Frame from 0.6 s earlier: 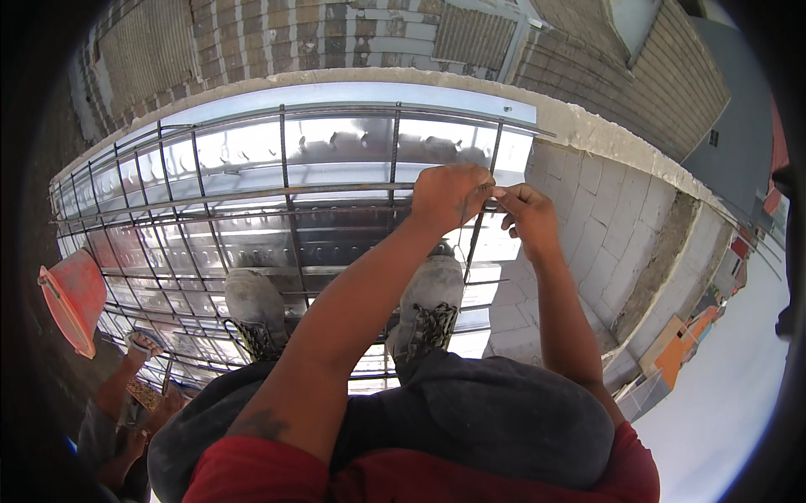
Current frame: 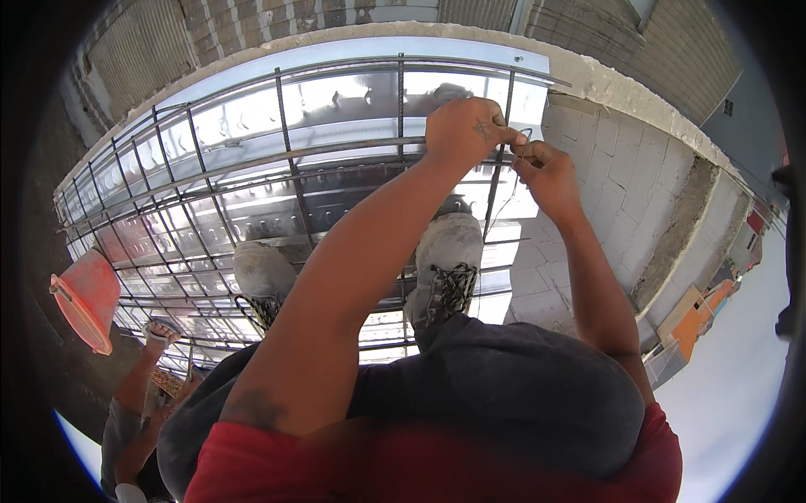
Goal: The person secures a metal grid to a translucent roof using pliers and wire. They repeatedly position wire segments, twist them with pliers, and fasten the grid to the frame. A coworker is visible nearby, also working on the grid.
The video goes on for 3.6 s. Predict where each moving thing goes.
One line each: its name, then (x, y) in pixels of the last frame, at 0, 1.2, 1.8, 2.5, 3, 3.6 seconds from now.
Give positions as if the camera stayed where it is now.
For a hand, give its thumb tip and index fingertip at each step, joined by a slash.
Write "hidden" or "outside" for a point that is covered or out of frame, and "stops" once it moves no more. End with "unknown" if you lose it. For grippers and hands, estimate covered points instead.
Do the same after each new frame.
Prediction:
pliers with red and yellow handles: hidden (356, 289) (405, 300) (607, 183) (579, 187) (590, 161)
thin tie wire: (520, 148) (508, 162) stops
left hand: (523, 147)/(493, 137) (388, 249)/(368, 242) (398, 317)/(396, 297) (455, 179)/(464, 117) (435, 158)/(454, 61) (440, 134)/(458, 57)
right hand: (518, 163)/(518, 157) (383, 278)/(384, 274) (470, 246)/(449, 187) (598, 205)/(601, 170) (587, 205)/(584, 197) (604, 177)/(599, 173)

